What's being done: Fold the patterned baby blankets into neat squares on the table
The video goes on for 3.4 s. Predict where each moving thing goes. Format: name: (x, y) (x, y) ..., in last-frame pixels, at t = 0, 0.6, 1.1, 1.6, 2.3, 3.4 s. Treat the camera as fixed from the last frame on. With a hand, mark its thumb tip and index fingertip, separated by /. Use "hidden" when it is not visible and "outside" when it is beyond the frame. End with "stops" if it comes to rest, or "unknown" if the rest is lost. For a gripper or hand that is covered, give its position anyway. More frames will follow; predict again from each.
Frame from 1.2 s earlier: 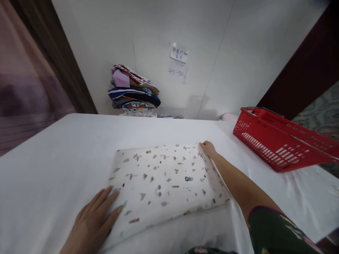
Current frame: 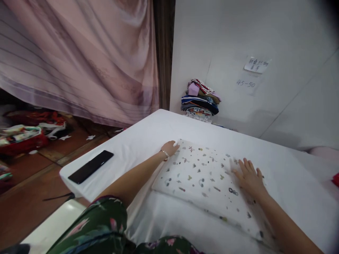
white patterned baby blanket: (208, 180) (203, 176) (199, 176) (208, 183) (208, 182) (206, 178)
left hand: (179, 145)/(175, 143) (183, 140)/(181, 139) (183, 138)/(179, 136) unknown
right hand: (235, 171)/(239, 163) (216, 160)/(220, 151) (221, 158)/(224, 152) (236, 163)/(236, 161) (255, 186)/(250, 182) (280, 212)/(278, 207)

